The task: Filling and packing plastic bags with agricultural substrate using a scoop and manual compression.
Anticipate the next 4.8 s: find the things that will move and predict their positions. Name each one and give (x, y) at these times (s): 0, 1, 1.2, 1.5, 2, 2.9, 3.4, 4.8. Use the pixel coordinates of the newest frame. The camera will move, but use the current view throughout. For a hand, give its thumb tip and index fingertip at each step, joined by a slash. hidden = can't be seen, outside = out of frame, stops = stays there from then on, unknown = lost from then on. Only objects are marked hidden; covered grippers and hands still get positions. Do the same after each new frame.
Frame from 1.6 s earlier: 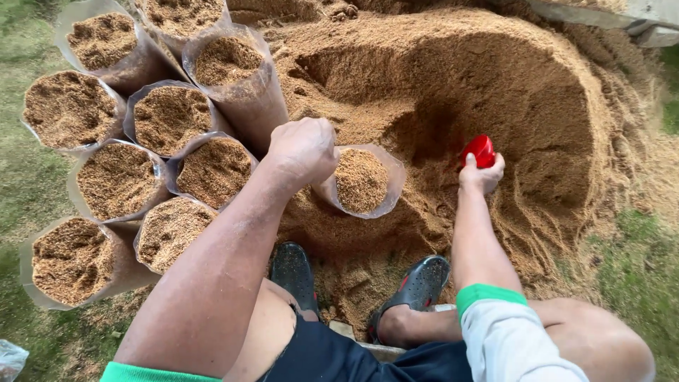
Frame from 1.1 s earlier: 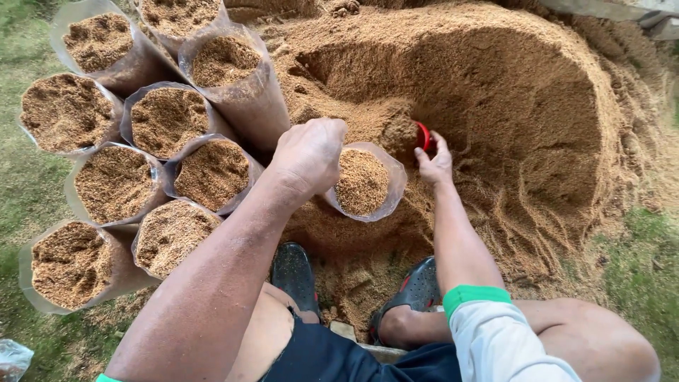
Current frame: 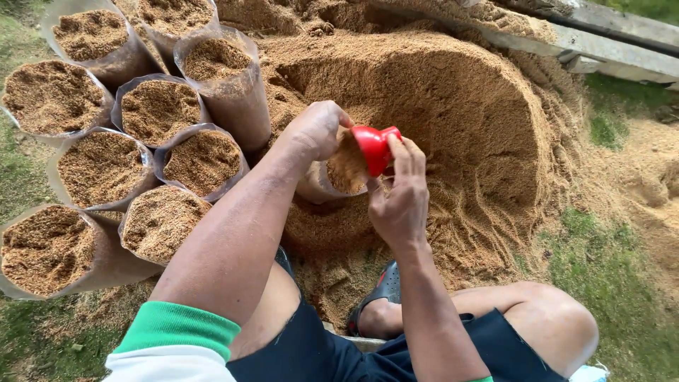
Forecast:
red plastic funnel scoop: (375, 146) (427, 188) stops
clear plastic bag of sawdust: (339, 173) (341, 169) (346, 168) (342, 165) (344, 161) (347, 160) (348, 157) (331, 171)
left hand: (333, 141)/(349, 133) (314, 152)/(314, 153) (315, 160)/(313, 157) (316, 152)/(312, 152) (316, 155)/(315, 155) (359, 173)/(356, 178) (355, 168)/(347, 173) (314, 170)/(298, 182)
right hand: (365, 164)/(394, 133) (339, 199)/(356, 163) (318, 200)/(330, 158) (322, 193)/(324, 180) (336, 205)/(340, 170) (377, 175)/(373, 185) (384, 173)/(385, 182) (334, 178)/(323, 183)

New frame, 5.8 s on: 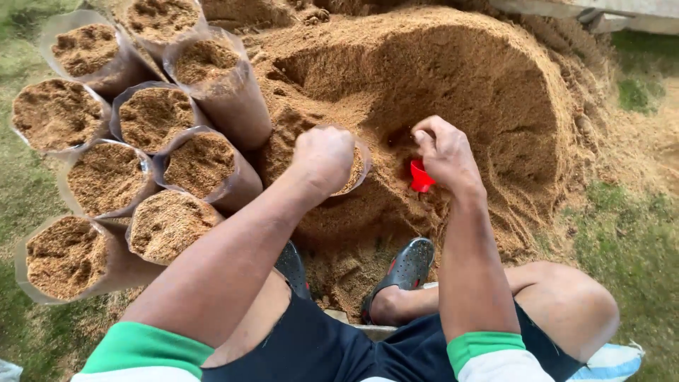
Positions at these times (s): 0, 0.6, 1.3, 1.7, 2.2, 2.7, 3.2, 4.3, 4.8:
red plastic funnel scoop: (421, 176) (425, 171) (395, 178) (390, 170) (420, 131) (337, 136) (421, 148) (411, 135) (361, 130)
clear plastic bag of sawdust: (342, 167) (342, 165) (335, 158) (337, 156) (335, 154) (319, 161) (327, 153) (334, 153) (328, 161)
left hand: (339, 159)/(341, 165) (351, 143)/(343, 148) (315, 159)/(313, 156) (304, 159)/(324, 153) (304, 151)/(328, 137) (300, 149)/(310, 144) (297, 146)/(304, 141) (317, 127)/(325, 122) (320, 144)/(340, 139)
right hand: (417, 140)/(405, 140) (432, 175)/(433, 183) (382, 182)/(398, 175) (388, 172)/(392, 168) (428, 141)/(426, 134) (340, 159)/(356, 124) (414, 151)/(437, 143) (421, 145)/(419, 141) (357, 149)/(384, 117)

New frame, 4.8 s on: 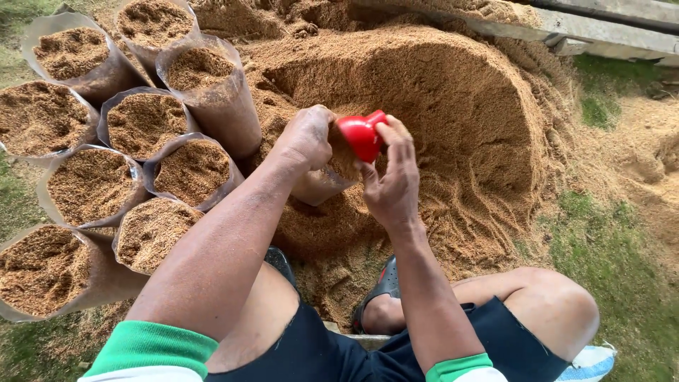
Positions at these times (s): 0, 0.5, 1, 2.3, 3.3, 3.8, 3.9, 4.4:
red plastic funnel scoop: (362, 135) (401, 174) (425, 190) stops
left hand: (317, 148)/(337, 144) (302, 150)/(317, 128) (299, 154)/(311, 119) (297, 163)/(305, 129) (342, 179)/(351, 182) (353, 178)/(350, 179) (361, 170)/(357, 174) (327, 149)/(298, 158)
right hand: (358, 153)/(383, 123) (398, 178)/(417, 168) (299, 191)/(325, 135) (324, 191)/(320, 160) (367, 178)/(361, 186) (371, 177)/(365, 185) (372, 176)/(364, 186) (345, 201)/(343, 166)

